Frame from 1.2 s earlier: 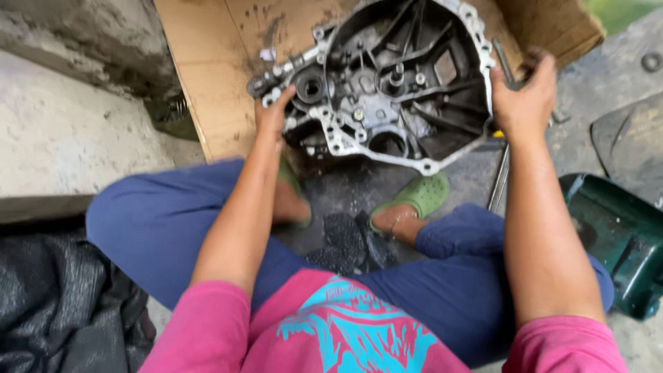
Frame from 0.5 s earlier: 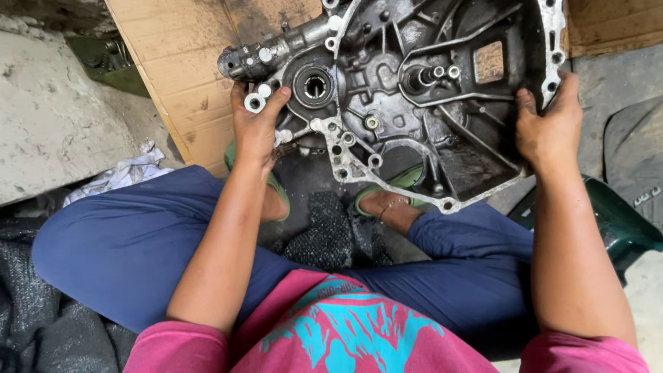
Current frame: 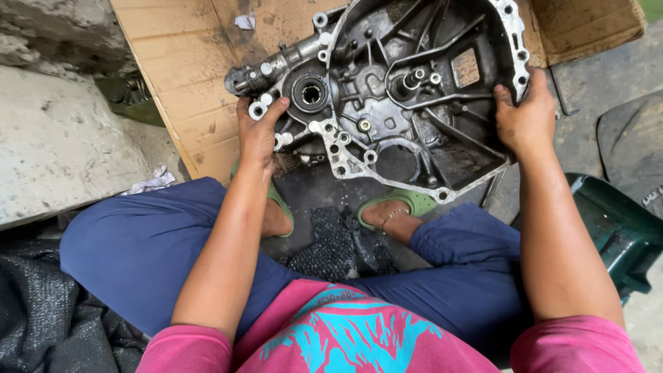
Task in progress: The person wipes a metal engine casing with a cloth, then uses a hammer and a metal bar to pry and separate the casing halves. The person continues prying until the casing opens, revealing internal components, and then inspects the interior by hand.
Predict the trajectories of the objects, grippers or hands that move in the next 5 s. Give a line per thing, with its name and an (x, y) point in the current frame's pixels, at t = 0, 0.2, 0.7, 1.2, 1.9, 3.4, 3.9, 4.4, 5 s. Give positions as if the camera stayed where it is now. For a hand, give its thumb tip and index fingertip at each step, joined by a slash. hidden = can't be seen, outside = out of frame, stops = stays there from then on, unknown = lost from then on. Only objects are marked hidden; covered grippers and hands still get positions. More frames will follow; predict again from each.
metal engine casing: (399, 93) (396, 91) (396, 73) (394, 76) (368, 90) (403, 108) (405, 107) (400, 97) (413, 71)
left hand: (284, 101)/(257, 88) (282, 100)/(253, 89) (299, 115)/(262, 115) (300, 116)/(271, 107) (281, 131)/(280, 130) (282, 140)/(264, 130) (284, 140)/(264, 130) (288, 134)/(264, 128) (314, 114)/(276, 116)
right hand: (499, 88)/(523, 70) (497, 83)/(524, 65) (503, 40)/(524, 11) (504, 36)/(524, 15) (503, 147)/(521, 138) unknown

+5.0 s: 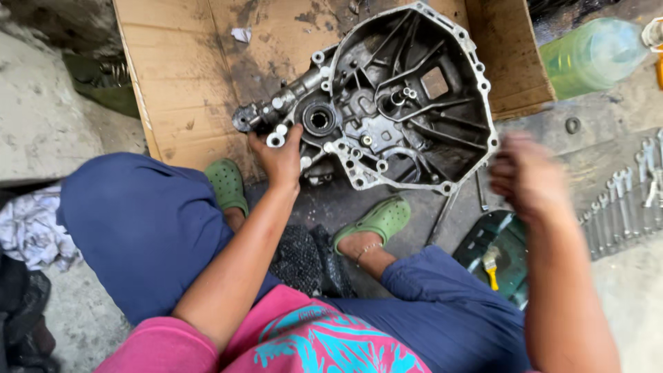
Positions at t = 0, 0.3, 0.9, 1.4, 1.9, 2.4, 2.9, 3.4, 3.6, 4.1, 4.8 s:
black hex key: hidden (392, 128) (386, 143) (386, 149) (385, 147) (384, 144) (386, 141) (388, 138) (385, 138) (386, 142) (390, 146)
left hand: (297, 128)/(258, 125) (302, 129)/(260, 125) (297, 134)/(258, 129) (296, 138)/(256, 132) (296, 137)/(255, 135) (297, 133)/(254, 130) (382, 210)/(389, 164) (421, 192)/(415, 192) (417, 189)/(411, 190) (416, 190)/(414, 193) (415, 193)/(413, 196)
right hand: (506, 139)/(510, 150) (406, 139)/(415, 134) (398, 148)/(406, 152) (391, 156)/(400, 162) (389, 153)/(399, 158) (388, 149)/(399, 152) (400, 155)/(408, 142) (404, 144)/(415, 138) (400, 143)/(410, 137) (401, 147)/(413, 142) (392, 158)/(407, 148)

